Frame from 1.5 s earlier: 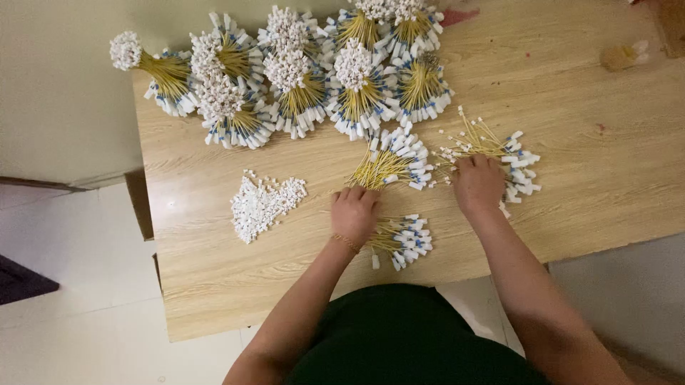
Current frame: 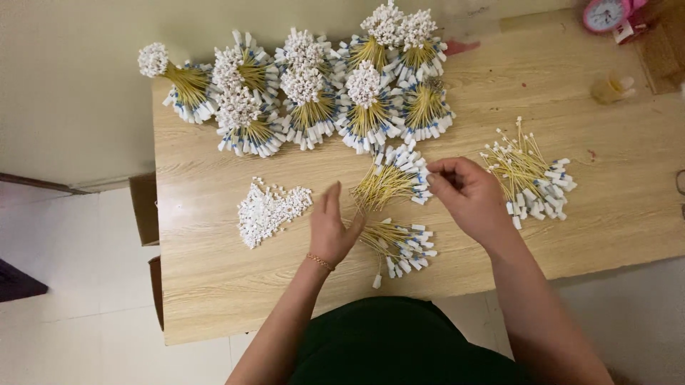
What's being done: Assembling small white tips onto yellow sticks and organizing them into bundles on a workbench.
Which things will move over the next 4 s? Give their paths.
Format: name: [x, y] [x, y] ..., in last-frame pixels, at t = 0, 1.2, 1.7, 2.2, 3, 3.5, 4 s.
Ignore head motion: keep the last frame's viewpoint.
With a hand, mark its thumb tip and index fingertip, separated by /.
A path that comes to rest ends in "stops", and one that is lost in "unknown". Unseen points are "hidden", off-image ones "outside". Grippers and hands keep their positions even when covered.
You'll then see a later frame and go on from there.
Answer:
yellow stick with white and blue end: [394, 190] [388, 216] [393, 214] [392, 207] stops
small white tip: hidden hidden hidden [312, 205] [372, 207] stops
left hand: [363, 217]/[341, 183] [378, 220]/[377, 220] [312, 206]/[312, 201] [321, 204]/[319, 197] [370, 210]/[371, 199] stops
right hand: [431, 180]/[431, 166] [382, 217]/[378, 215] [393, 216]/[392, 217] [392, 209]/[392, 207] [386, 207]/[387, 206] [382, 207]/[385, 210] [377, 207]/[377, 207]

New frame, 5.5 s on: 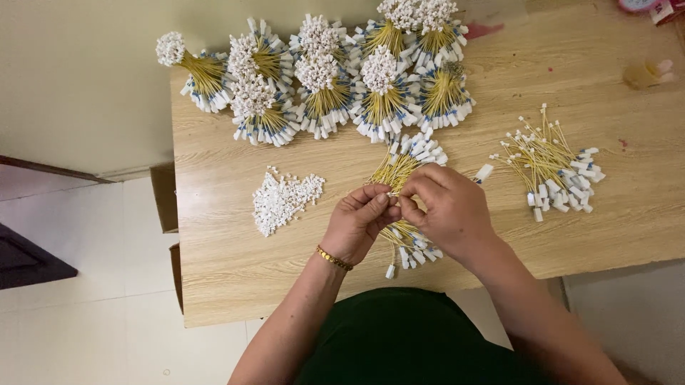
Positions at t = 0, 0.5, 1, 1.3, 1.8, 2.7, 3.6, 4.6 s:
yellow stick with white and blue end: [430, 190] [431, 200] [504, 194] [504, 200] stops
yellow stick with white and blue end: hidden hidden hidden [406, 164] [400, 187] [407, 189] [403, 197] [403, 201]
small white tip: [391, 195] [397, 199] [480, 174] stops
left hand: [385, 197]/[388, 190] [393, 202]/[394, 197] [394, 170]/[384, 168] [395, 160]/[393, 159] [386, 196]/[393, 193] [406, 195]/[406, 190] [381, 200]/[384, 204] [300, 218]/[294, 218]
right hand: [406, 190]/[407, 198] [407, 199]/[409, 200] [486, 182]/[489, 174] [431, 177]/[432, 164] [412, 184]/[408, 173] [419, 199]/[416, 181] [392, 201]/[388, 198] [396, 203]/[397, 197]

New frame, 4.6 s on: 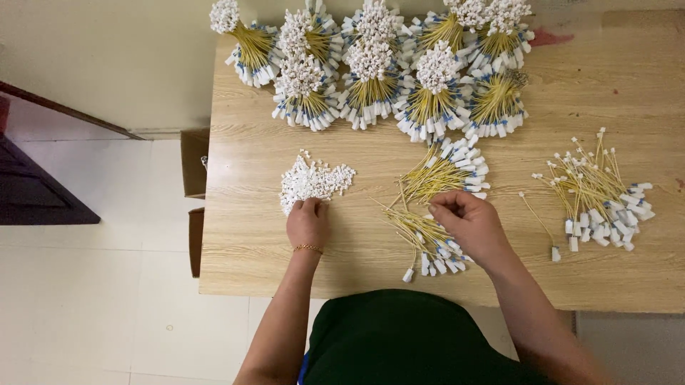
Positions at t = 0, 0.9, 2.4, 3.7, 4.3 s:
yellow stick with white and blue end: [439, 207] [468, 205] [470, 215] [472, 212] [469, 210]
small white tip: hidden [426, 191] [432, 201] [431, 199] [436, 202]
left hand: [324, 205]/[319, 204] [419, 192]/[427, 183] [422, 199]/[429, 192] [419, 199]/[425, 186] [427, 202]/[427, 191]
right hand: [431, 209]/[432, 202] [446, 203]/[446, 200] [444, 203]/[448, 206] [450, 202]/[452, 211] [448, 201]/[453, 211]

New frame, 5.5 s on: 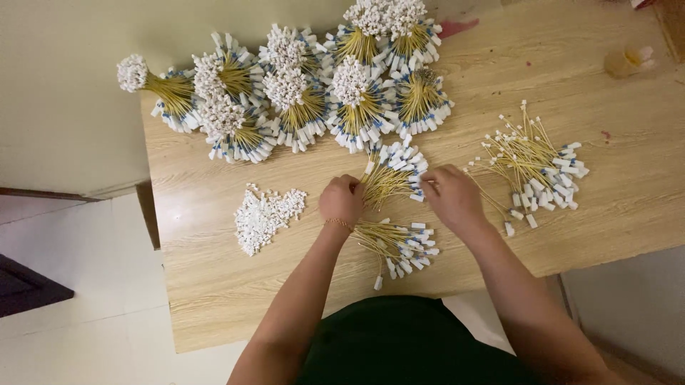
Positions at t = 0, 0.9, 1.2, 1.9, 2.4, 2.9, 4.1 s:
yellow stick with white and blue end: [387, 186] [366, 222] [393, 199] [382, 223] [390, 210] [393, 201] [396, 217]
small white tip: hidden hidden hidden hidden hidden [303, 195] [373, 214]
left hand: [363, 188]/[358, 187] [374, 222]/[378, 216] [352, 214]/[356, 213] [361, 232]/[362, 234] [308, 194]/[307, 190] [310, 193]/[309, 192] [366, 216]/[372, 207]
right hand: [424, 186]/[423, 180] [388, 220]/[380, 203] [443, 191]/[443, 170] [373, 229]/[373, 229] [381, 216]/[378, 212] [383, 204]/[380, 201] [374, 219]/[377, 220]

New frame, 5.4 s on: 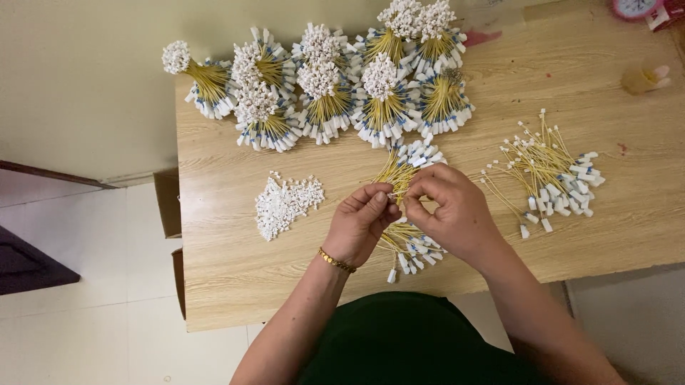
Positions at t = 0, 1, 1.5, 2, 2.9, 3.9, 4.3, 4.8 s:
yellow stick with white and blue end: [422, 200] [422, 201] [437, 197] [514, 183] hidden hidden hidden hidden
yellow stick with white and blue end: hidden hidden hidden [401, 177] [404, 183] [405, 215] [411, 208] [413, 197]
small white tip: [391, 196] [395, 198] [409, 189] hidden hidden hidden hidden hidden
left hand: [382, 195]/[389, 188] [387, 197]/[393, 190] [391, 196]/[395, 190] [398, 178]/[392, 172] [397, 196]/[396, 195] [390, 225]/[387, 227] [320, 206]/[314, 204] [350, 194]/[345, 190]
right hand: [407, 195]/[409, 203] [404, 196]/[406, 199] [423, 202]/[423, 197] [502, 180]/[505, 176] [426, 169]/[425, 164] [405, 209]/[403, 213] [402, 208]/[401, 207] [399, 202]/[399, 197]

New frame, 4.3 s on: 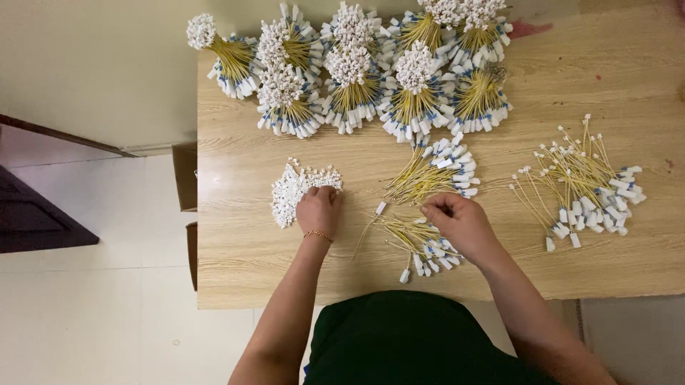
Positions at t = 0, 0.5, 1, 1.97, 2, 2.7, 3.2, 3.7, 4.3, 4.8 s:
yellow stick with white and blue end: [436, 210] [442, 201] [456, 203] [452, 203] [452, 203] [450, 209] [450, 207] [451, 204] [452, 203] [461, 204]
small white tip: hidden [369, 187] [415, 198] [416, 199] [416, 199] [419, 202] [414, 193] [418, 196] [424, 197] [434, 196]
left hand: [339, 196]/[332, 193] [373, 189]/[369, 185] [412, 199]/[416, 191] [411, 198]/[416, 191] [411, 198]/[416, 191] [413, 200]/[418, 195] [407, 190]/[414, 186] [412, 195]/[416, 190] [415, 196]/[419, 191] [404, 192]/[405, 185]
right hand: [426, 208]/[425, 207] [426, 204]/[426, 199] [437, 205]/[438, 205] [434, 203]/[438, 205] [434, 202]/[438, 205] [429, 203]/[433, 206] [436, 204]/[433, 204] [435, 198]/[438, 201] [435, 197]/[437, 202] [444, 200]/[445, 198]

